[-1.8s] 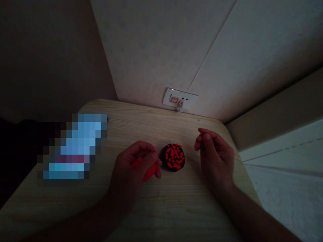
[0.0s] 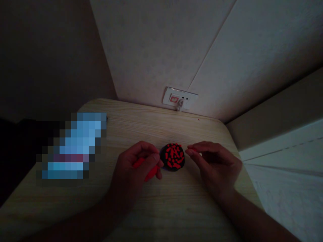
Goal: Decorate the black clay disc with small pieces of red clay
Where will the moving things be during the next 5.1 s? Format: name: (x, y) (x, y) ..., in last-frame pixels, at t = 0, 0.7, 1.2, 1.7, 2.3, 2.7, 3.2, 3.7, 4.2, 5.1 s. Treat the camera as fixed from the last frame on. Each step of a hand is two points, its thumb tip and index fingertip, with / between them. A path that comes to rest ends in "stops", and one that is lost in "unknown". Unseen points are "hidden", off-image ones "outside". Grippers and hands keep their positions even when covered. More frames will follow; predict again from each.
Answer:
small red clay piece: (188, 149) (191, 147) (184, 149) (184, 157) (182, 151) (186, 149) (184, 155) hidden hidden (189, 147)
right hand: (187, 153)/(194, 149) (191, 149)/(192, 145) (185, 152)/(189, 147) (182, 156)/(189, 157) (182, 155)/(182, 152) (185, 153)/(182, 152) (181, 156)/(188, 157) (192, 146)/(190, 137) (201, 147)/(196, 166) (190, 149)/(194, 147)

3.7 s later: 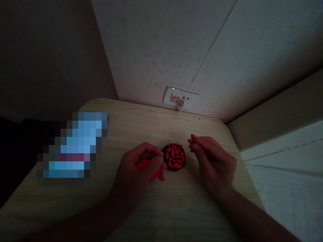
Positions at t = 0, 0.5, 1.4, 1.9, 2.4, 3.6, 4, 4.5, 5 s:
right hand: (193, 146)/(191, 137) (202, 147)/(197, 166) (191, 149)/(195, 147) (189, 150)/(193, 145) (188, 153)/(192, 149) (198, 147)/(198, 145) (197, 148)/(195, 140) (193, 150)/(194, 145) (196, 149)/(194, 141)

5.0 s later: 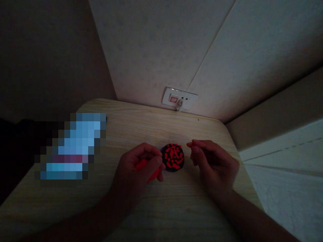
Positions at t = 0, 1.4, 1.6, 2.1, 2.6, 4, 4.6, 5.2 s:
small red clay piece: hidden (187, 157) (187, 156) hidden hidden (189, 146) (188, 150) (188, 153)
right hand: (194, 149)/(193, 142) (185, 158)/(194, 157) (186, 158)/(194, 157) (190, 152)/(191, 145) (189, 153)/(190, 144) (190, 150)/(193, 142) (197, 148)/(191, 149) (185, 154)/(190, 155)

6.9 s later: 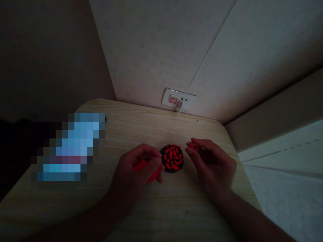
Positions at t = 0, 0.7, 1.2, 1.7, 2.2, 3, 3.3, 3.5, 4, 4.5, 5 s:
small red clay piece: (189, 147) (188, 145) (190, 148) (188, 150) hidden hidden hidden (191, 141) (186, 146) (185, 147) (183, 150)
right hand: (188, 150)/(191, 141) (189, 150)/(189, 143) (190, 150)/(188, 147) (190, 151)/(191, 151) (198, 149)/(190, 156) (197, 143)/(195, 137) (198, 143)/(194, 143) (192, 143)/(192, 140) (187, 147)/(189, 146) (186, 149)/(187, 150) (184, 152)/(183, 152)

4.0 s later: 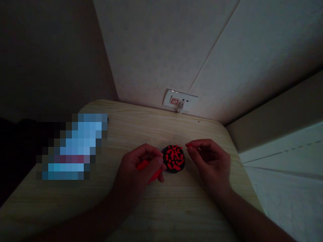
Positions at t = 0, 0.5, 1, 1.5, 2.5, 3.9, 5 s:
red clay lump: (147, 169) (147, 169) (147, 169) (147, 169) (147, 170) (146, 170) (157, 183)
left hand: (165, 157)/(162, 159) (166, 159)/(162, 161) (164, 159)/(162, 161) (165, 160)/(162, 162) (165, 158)/(162, 160) (164, 160)/(161, 162) (184, 194)/(177, 178)
right hand: (188, 147)/(190, 146) (187, 150)/(188, 151) (185, 153)/(184, 153) (183, 153)/(182, 152) (184, 153)/(183, 154) (185, 152)/(183, 154) (175, 199)/(173, 202)

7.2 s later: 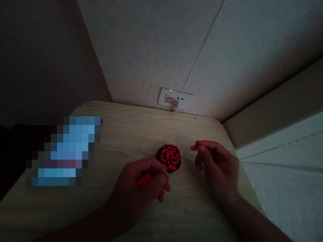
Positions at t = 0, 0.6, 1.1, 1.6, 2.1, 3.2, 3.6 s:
right hand: (199, 145)/(197, 144) (198, 146)/(193, 144) (192, 148)/(192, 140) (202, 143)/(198, 162) (192, 146)/(190, 147) (198, 145)/(194, 160) (192, 146)/(188, 141)

